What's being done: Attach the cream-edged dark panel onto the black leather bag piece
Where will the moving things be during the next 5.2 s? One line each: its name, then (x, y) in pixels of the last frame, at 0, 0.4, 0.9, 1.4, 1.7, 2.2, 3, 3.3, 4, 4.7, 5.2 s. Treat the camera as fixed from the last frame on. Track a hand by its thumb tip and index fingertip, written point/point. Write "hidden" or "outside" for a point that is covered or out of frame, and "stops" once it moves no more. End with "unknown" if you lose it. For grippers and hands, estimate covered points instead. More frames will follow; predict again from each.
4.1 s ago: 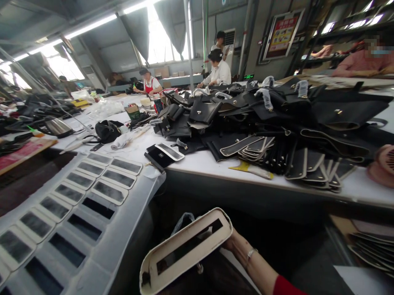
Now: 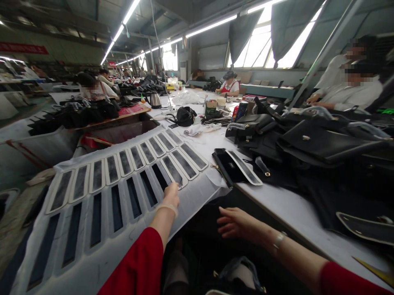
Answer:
cream-edged dark panel: (173, 170) (174, 169) (164, 167) (141, 167) (119, 167) (222, 219) outside outside outside outside outside
black leather bag piece: (228, 287) (228, 287) (228, 287) (228, 287) (228, 287) (228, 287) (228, 287) (228, 287) outside outside outside
left hand: (176, 180)/(175, 182) (179, 177)/(180, 179) (159, 173)/(162, 176) unknown
right hand: (218, 207)/(219, 212) (200, 194)/(196, 202) (198, 196)/(196, 204) (198, 194)/(196, 201) (196, 198)/(193, 209) (224, 261)/(230, 191) outside outside outside outside outside

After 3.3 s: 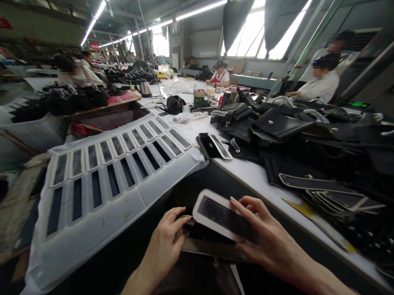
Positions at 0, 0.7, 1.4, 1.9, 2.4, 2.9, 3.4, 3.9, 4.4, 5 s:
cream-edged dark panel: (227, 219) (216, 241) (216, 236) (218, 234) (218, 235) (219, 236) (218, 234) (217, 237) stops
black leather bag piece: (208, 269) (201, 267) (200, 260) (195, 256) (193, 257) (194, 258) (195, 258) (212, 258) (206, 258) (196, 255)
left hand: (184, 230)/(193, 220) (170, 223)/(182, 218) (171, 221)/(185, 215) (171, 221)/(185, 215) (170, 221)/(185, 217) (186, 221)/(187, 217) (186, 222)/(189, 217) (190, 217)/(190, 214) (189, 220)/(189, 214) (171, 219)/(184, 214)
right hand: (244, 235)/(232, 201) (235, 258)/(211, 232) (211, 243)/(208, 240) (204, 247)/(193, 239) (206, 255)/(192, 250) (204, 252)/(193, 250) (204, 246)/(195, 246) (242, 223)/(238, 224) (226, 232)/(217, 228) (204, 242)/(194, 230)

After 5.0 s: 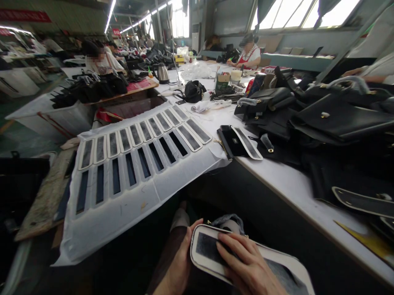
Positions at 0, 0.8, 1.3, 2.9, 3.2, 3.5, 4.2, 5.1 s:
cream-edged dark panel: (246, 263) (250, 263) (251, 263) (252, 265) (254, 264) (252, 264) (264, 265) (251, 259)
black leather bag piece: (219, 285) (217, 284) (213, 287) (210, 284) (211, 283) outside outside (256, 240)
left hand: (187, 225)/(202, 220) (190, 227)/(202, 221) (191, 227)/(201, 221) (195, 230)/(202, 223) (198, 231)/(203, 222) (199, 232)/(199, 214) (245, 259)/(255, 247) outside/(291, 277)
right hand: (226, 264)/(214, 245) (229, 269)/(208, 245) (215, 263)/(203, 244) (208, 257)/(203, 241) (206, 256)/(203, 241) (207, 255)/(208, 242) (267, 278)/(261, 272) (277, 243)/(270, 240)

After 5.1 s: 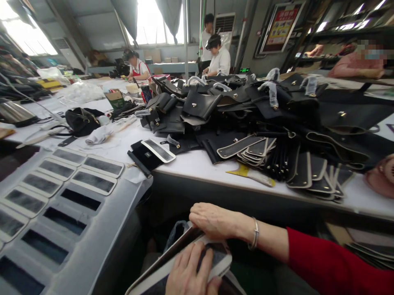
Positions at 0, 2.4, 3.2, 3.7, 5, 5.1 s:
cream-edged dark panel: (185, 272) (189, 263) (178, 277) (177, 278) (177, 273) (175, 275)
black leather bag piece: (185, 246) (220, 283) (222, 294) outside (215, 284) (219, 285)
left hand: (215, 274)/(213, 251) (224, 266)/(230, 250) (227, 269)/(227, 249) (205, 240)/(218, 233) (211, 254)/(220, 244) (220, 266)/(224, 245)

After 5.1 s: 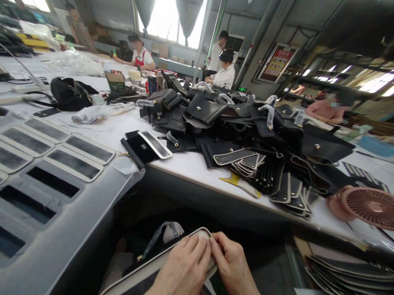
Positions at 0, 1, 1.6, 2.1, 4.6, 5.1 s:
cream-edged dark panel: (161, 275) (172, 275) (172, 269) (173, 271) hidden hidden
black leather bag piece: (206, 287) outside (198, 294) (199, 292) hidden (159, 257)
left hand: (209, 268)/(213, 248) (195, 240)/(208, 233) (202, 230)/(212, 238) (201, 232)/(211, 240) unknown
right hand: (209, 238)/(206, 248) (212, 238)/(211, 257) (210, 230)/(204, 238) (208, 232)/(204, 248) unknown

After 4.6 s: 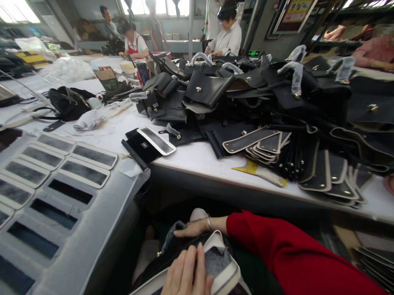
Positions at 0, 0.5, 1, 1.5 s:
cream-edged dark panel: hidden hidden (185, 285) outside
black leather bag piece: hidden (177, 252) (176, 252) (175, 263)

